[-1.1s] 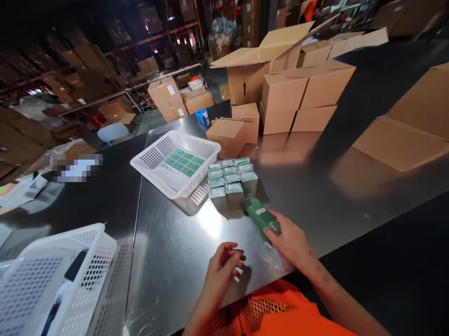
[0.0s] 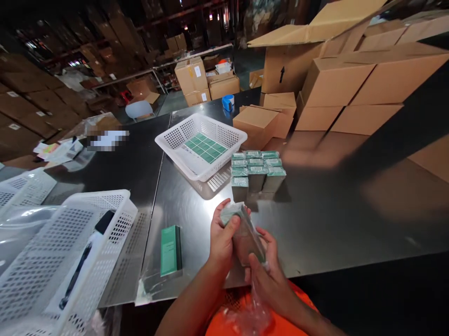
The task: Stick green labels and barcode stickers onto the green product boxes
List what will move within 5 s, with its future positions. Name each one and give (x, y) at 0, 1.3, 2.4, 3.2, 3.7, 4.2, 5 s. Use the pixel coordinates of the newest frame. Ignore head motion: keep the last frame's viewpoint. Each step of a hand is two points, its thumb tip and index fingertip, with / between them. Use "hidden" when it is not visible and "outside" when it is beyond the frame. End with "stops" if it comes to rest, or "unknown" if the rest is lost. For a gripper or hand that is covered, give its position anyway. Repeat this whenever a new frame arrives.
green product box: (243, 233) (244, 238) (240, 239) (213, 233) (202, 234) (180, 244) (182, 233)
green product box: (240, 189) (240, 189) (240, 189) (240, 189) (240, 189) (240, 189) (233, 210)
crumpled clear plastic wrap: (254, 313) (251, 307) (248, 303) (228, 301) (223, 263) (198, 272) (242, 278)
clear plastic wrapper: hidden hidden hidden hidden (206, 282) (148, 301) (161, 271)
left hand: (237, 215)/(232, 205) (217, 237)/(220, 240) (217, 242)/(213, 222) (227, 244)/(221, 236) (212, 292)/(213, 302) (155, 289)/(148, 268) (176, 255)/(168, 238)
right hand: (252, 250)/(256, 231) (254, 246)/(246, 225) (252, 255)/(246, 234) (230, 249)/(230, 226) (205, 213)/(202, 215) (184, 228)/(185, 216) (239, 219)/(251, 208)

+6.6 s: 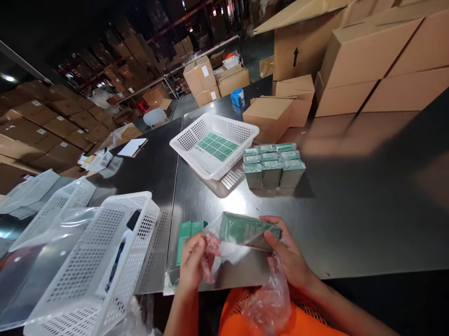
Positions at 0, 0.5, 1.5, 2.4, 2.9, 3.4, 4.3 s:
green product box: (249, 231) (244, 242) (240, 246) (218, 253) (202, 243) (204, 241) (214, 231)
crumpled clear plastic wrap: (269, 301) (265, 302) (255, 306) (250, 290) (229, 269) (230, 288) (265, 222)
clear plastic wrapper: (209, 257) (204, 267) (213, 261) (217, 286) (173, 306) (154, 290) hidden
left hand: (205, 237)/(214, 248) (223, 252)/(221, 229) (228, 243)/(221, 228) (233, 289)/(231, 273) (166, 317)/(165, 330) (191, 264)/(191, 248) unknown

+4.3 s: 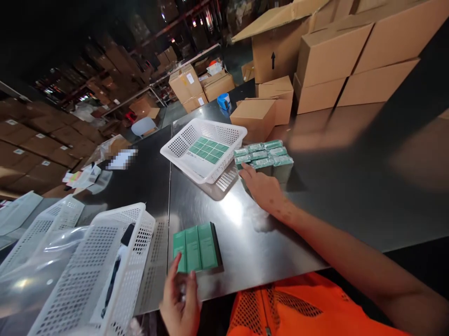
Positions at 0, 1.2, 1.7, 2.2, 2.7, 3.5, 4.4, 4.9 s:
green product box: (246, 175) (239, 240) (241, 241) (248, 246) (250, 232) (250, 242) (242, 235) (244, 238)
crumpled clear plastic wrap: (261, 218) (266, 286) (266, 280) (273, 287) (273, 275) (274, 273) (268, 273) (267, 274)
clear plastic wrapper: hidden (207, 243) (212, 243) (227, 256) (208, 245) (204, 239) (208, 250) (210, 253)
right hand: (251, 180)/(240, 174) (247, 245)/(237, 239) (255, 249)/(256, 254) (258, 255)/(263, 252) (263, 241)/(255, 233) (254, 246)/(245, 234) (255, 247)/(257, 252) (260, 249)/(248, 248)

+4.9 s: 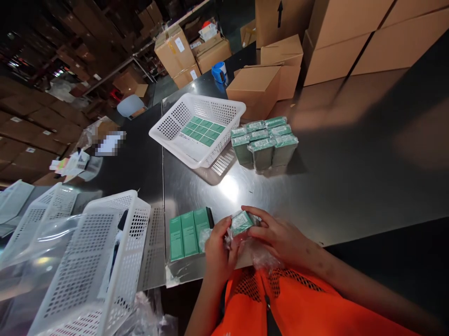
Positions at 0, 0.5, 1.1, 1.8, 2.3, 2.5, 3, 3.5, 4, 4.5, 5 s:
green product box: (241, 225) (242, 226) (220, 231) (220, 216) stops
green product box: (262, 154) (262, 154) (262, 154) (262, 154) (255, 181) (240, 221) (254, 224) (260, 227) (260, 228) (255, 225) (259, 233)
crumpled clear plastic wrap: (265, 258) (263, 258) (260, 259) (240, 239) (279, 234) (276, 284) (281, 259) (283, 262) (290, 262) (292, 265) (301, 266)
clear plastic wrapper: (206, 240) (204, 245) (202, 268) (209, 303) (220, 276) (213, 228) (212, 233) (205, 233) (206, 241) (210, 239) (221, 241)
left hand: (233, 236)/(231, 219) (233, 236)/(232, 221) (228, 273)/(233, 277) (215, 303)/(221, 302) (236, 266)/(239, 253) (233, 236)/(228, 217) (247, 237)/(249, 224) (243, 236)/(250, 229) (251, 254)/(258, 253) (246, 240)/(253, 236) (249, 243)/(248, 245)

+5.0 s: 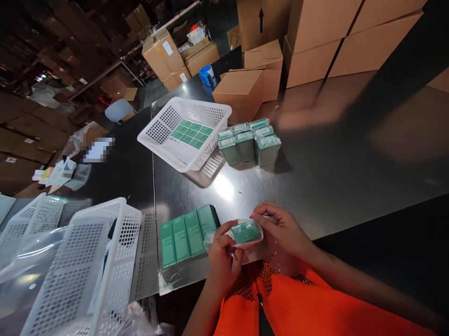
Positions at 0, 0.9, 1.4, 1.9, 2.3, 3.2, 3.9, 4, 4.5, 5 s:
green product box: (246, 232) (250, 229) (251, 223) (220, 219) (219, 218) (215, 211) stops
green product box: (268, 150) (268, 150) (268, 150) (268, 150) (268, 150) (268, 150) (270, 163) (268, 168) (243, 211) (248, 221)
crumpled clear plastic wrap: (284, 261) (283, 262) (294, 257) (245, 243) (245, 259) (219, 256) (232, 274) (216, 275) (230, 231) (220, 231)
clear plastic wrapper: (210, 243) (209, 247) (207, 256) (182, 268) (168, 276) hidden hidden hidden hidden hidden
left hand: (237, 243)/(236, 245) (242, 240)/(246, 233) (242, 250)/(243, 254) unknown
right hand: (253, 213)/(254, 222) (260, 217)/(261, 227) (250, 216)/(246, 211) (215, 207)/(217, 193) (221, 250)/(215, 208) (224, 276)/(213, 218) (279, 164)/(271, 160) (279, 177)/(280, 159) (258, 220)/(251, 208) (267, 228)/(261, 233)

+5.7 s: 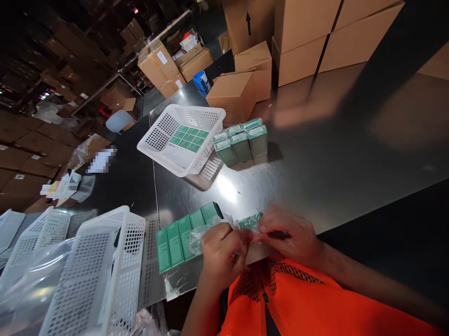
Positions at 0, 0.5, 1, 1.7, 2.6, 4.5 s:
green product box: (250, 225) (246, 232) (242, 223) (244, 226) (248, 229) (229, 216)
crumpled clear plastic wrap: (207, 235) (212, 228) (208, 216) (203, 232) (220, 251) (203, 271)
left hand: (244, 237)/(250, 233) (241, 247)/(243, 251) (235, 236)/(242, 240) (241, 237)/(243, 237) (242, 243)/(228, 220) (218, 282)/(218, 266)
right hand: (257, 238)/(261, 235) (269, 250)/(269, 254) (259, 240)/(252, 244) (263, 243)/(255, 240) (255, 242)/(245, 218) (233, 242)/(219, 212)

